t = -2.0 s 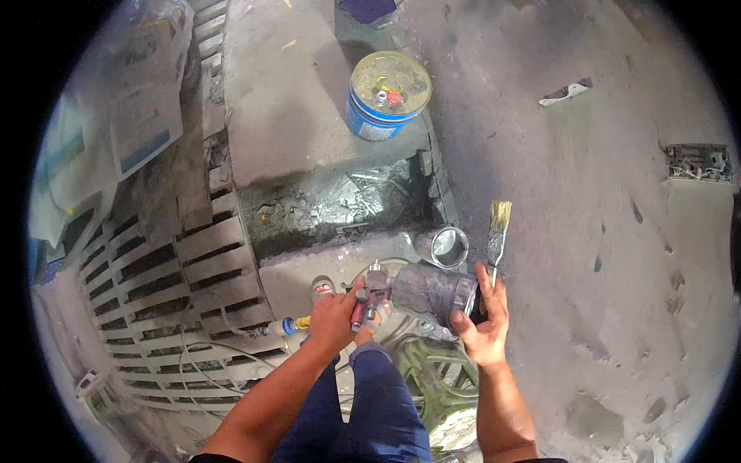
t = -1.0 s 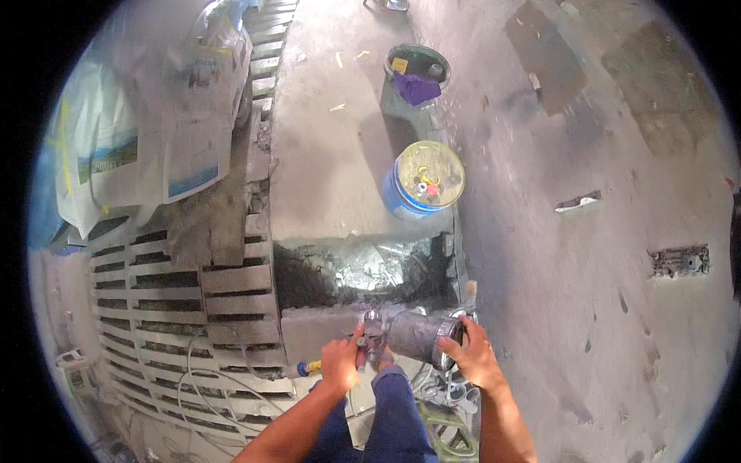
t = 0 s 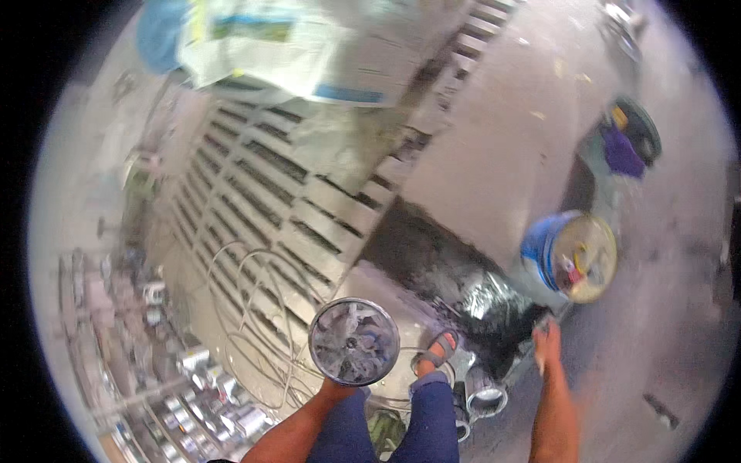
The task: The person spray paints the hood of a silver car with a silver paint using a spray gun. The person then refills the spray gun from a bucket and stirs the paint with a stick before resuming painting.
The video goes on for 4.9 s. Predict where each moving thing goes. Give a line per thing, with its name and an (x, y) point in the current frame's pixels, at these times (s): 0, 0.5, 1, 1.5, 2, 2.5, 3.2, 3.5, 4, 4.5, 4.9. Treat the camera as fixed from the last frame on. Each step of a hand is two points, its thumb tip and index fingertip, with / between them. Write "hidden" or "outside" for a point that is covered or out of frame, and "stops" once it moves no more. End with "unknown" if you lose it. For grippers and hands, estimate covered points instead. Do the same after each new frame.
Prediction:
spray gun with paint cup: (352, 345) (184, 336) (118, 429) hidden hidden hidden (95, 413) (79, 388) (88, 388) (86, 392) (86, 376)
air hose: (261, 313) (197, 369) (135, 365) (144, 384) (155, 410) (130, 444) (106, 362) (94, 344) (97, 346) (115, 349) (114, 322)
left hand: (362, 377)/(363, 360) (204, 352)/(209, 356) (129, 425)/(131, 426) unknown
right hand: (536, 332)/(550, 319) (489, 358)/(488, 350) (283, 272)/(289, 267) (231, 252)/(237, 250) (198, 269)/(203, 269) (159, 363)/(162, 359) (125, 376)/(132, 377) (109, 359)/(117, 361) (106, 362)/(112, 362) (111, 341)/(114, 341) (80, 253)/(85, 251)

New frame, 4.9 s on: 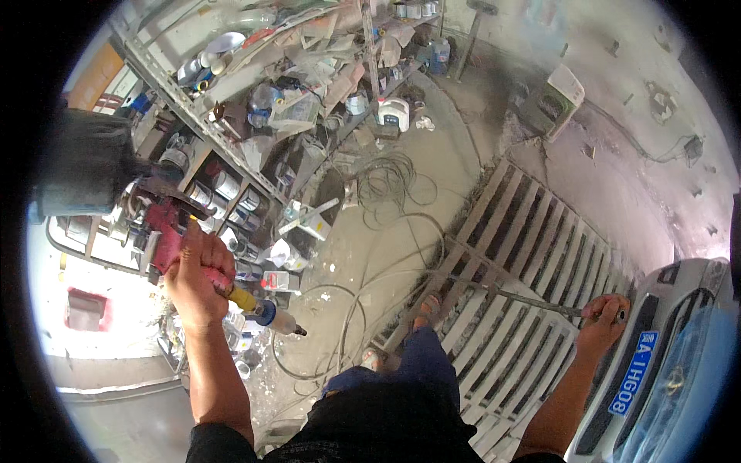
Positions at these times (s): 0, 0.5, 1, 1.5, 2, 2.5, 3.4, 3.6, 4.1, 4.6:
spray gun with paint cup: (150, 194) (263, 71) (256, 66) (302, 6) outside outside outside outside hidden hidden
air hose: (399, 275) (425, 226) (412, 193) hidden hidden hidden hidden hidden (324, 381) (324, 381)
left hand: (191, 224)/(199, 254) (296, 101)/(293, 121) (280, 82)/(284, 95) (314, 18)/(316, 23) outside outside outside/(302, 2) outside (440, 54)/(440, 58) (460, 121)/(458, 121)
right hand: (613, 301)/(603, 302) (574, 208)/(564, 216) (473, 120)/(491, 122) (460, 159)/(467, 168) (437, 78)/(440, 83) (442, 74)/(445, 79) (455, 106)/(458, 111) (463, 156)/(467, 161) (424, 235)/(423, 236) (366, 270)/(368, 270)

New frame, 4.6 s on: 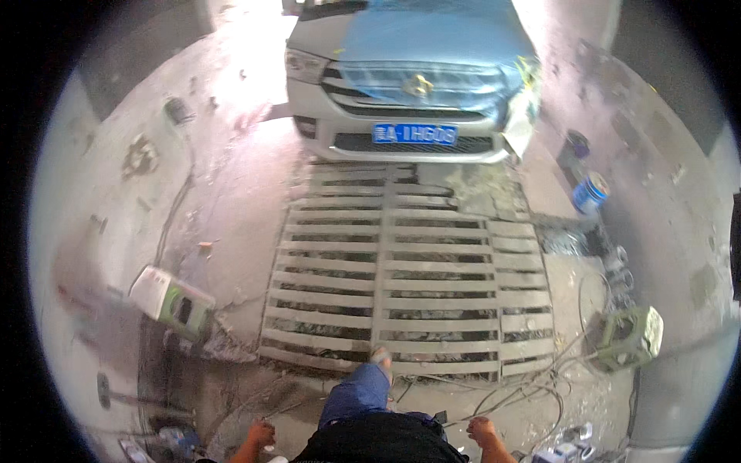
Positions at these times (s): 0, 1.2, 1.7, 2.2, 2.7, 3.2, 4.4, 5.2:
left hand: (274, 433)/(273, 434) (479, 260)/(472, 263) (536, 212)/(531, 214) (622, 167)/(619, 172) (617, 156)/(616, 161) (591, 128)/(591, 133) (554, 127)/(552, 130) (545, 127)/(544, 134)
right hand: (463, 432)/(461, 431) (566, 353)/(566, 354) (648, 191)/(635, 181) (643, 168)/(630, 160) (632, 147)/(620, 144) (602, 117)/(592, 117) (566, 120)/(563, 118) (552, 121)/(551, 124)

